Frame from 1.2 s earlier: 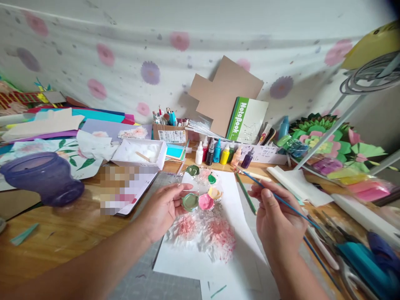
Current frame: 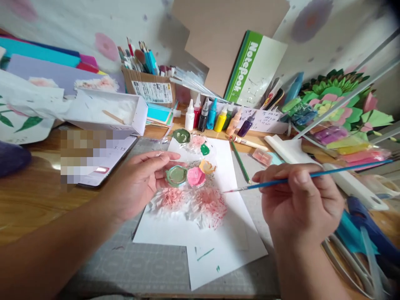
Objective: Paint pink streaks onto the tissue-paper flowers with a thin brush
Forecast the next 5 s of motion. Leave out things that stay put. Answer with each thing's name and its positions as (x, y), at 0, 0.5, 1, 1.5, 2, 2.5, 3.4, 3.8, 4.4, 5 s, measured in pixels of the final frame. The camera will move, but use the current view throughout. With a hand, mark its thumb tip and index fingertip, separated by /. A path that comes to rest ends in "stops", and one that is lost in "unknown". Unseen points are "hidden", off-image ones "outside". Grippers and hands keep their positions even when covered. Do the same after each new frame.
thin blue paintbrush: (300, 178) (278, 202) (262, 200) (265, 196) (260, 192) (251, 188) (251, 194) (256, 194) (258, 193) (264, 197)
right hand: (287, 169)/(282, 182) (250, 202)/(243, 211) (235, 205)/(231, 212) (241, 201)/(236, 208) (241, 197)/(238, 203) (235, 191)/(234, 200) (230, 195)/(230, 203) (233, 198)/(231, 202) stops

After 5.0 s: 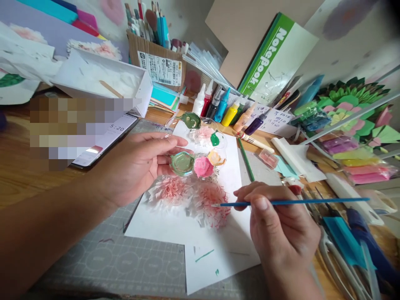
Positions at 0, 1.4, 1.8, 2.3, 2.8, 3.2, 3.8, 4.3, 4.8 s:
thin blue paintbrush: (289, 203) (276, 189) (278, 190) (285, 193) (280, 195) (281, 188) (271, 184) (271, 182) (268, 181)
right hand: (251, 198)/(247, 203) (251, 189)/(244, 199) (255, 189)/(246, 199) (256, 192)/(249, 201) (250, 194)/(245, 201) (257, 185)/(249, 193) (255, 179)/(248, 190) (258, 177)/(251, 188) (259, 176)/(251, 186)

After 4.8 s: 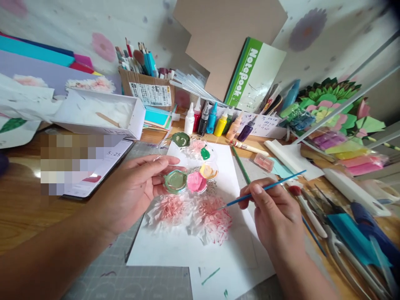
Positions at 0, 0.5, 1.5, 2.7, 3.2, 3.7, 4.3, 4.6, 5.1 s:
thin blue paintbrush: (261, 190) (258, 188) (255, 183) (254, 184) (252, 182) (253, 184) stops
right hand: (252, 186)/(247, 196) (251, 183)/(245, 196) (249, 176)/(244, 188) (247, 176)/(245, 187) (246, 174)/(243, 186) (246, 175)/(244, 188) (247, 175)/(246, 188) stops

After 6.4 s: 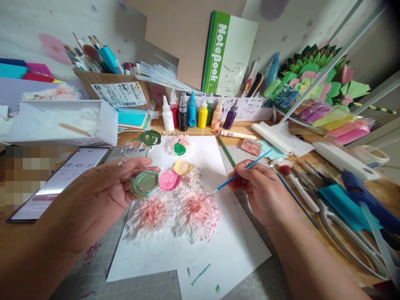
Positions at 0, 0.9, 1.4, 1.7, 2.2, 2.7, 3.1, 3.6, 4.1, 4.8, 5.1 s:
thin blue paintbrush: (241, 172) (240, 173) (241, 172) (268, 173) (253, 183) (268, 171) (259, 171) (266, 174) (255, 174) (254, 172) (250, 173)
left hand: (140, 164)/(144, 160) (139, 163)/(144, 160) (140, 162)/(145, 159) (140, 161)/(150, 163) (143, 166)/(153, 168) (146, 162)/(154, 166) (147, 166)/(153, 167) (146, 165)/(153, 167) (145, 167)/(147, 169) stops
right hand: (234, 167)/(236, 173) (234, 167)/(236, 174) (237, 164)/(239, 173) (254, 172)/(248, 174) (227, 186)/(220, 190) (256, 166)/(250, 177) (248, 169)/(242, 180) (255, 170)/(251, 177) (238, 176)/(234, 186) (236, 176)/(233, 187) (232, 175)/(230, 188)

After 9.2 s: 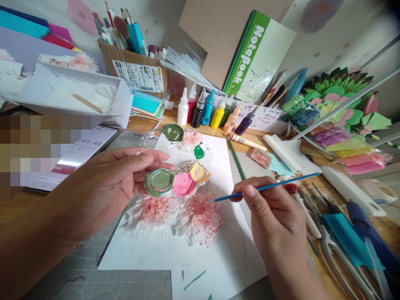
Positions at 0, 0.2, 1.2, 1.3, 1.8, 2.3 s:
thin blue paintbrush: (264, 188) (266, 189) (264, 187) (265, 186) (295, 192) (305, 225)
right hand: (243, 187)/(236, 195) (245, 188)/(237, 196) (247, 181)/(239, 193) (250, 181)/(241, 193) (280, 187)/(271, 192) (253, 211)/(253, 207)

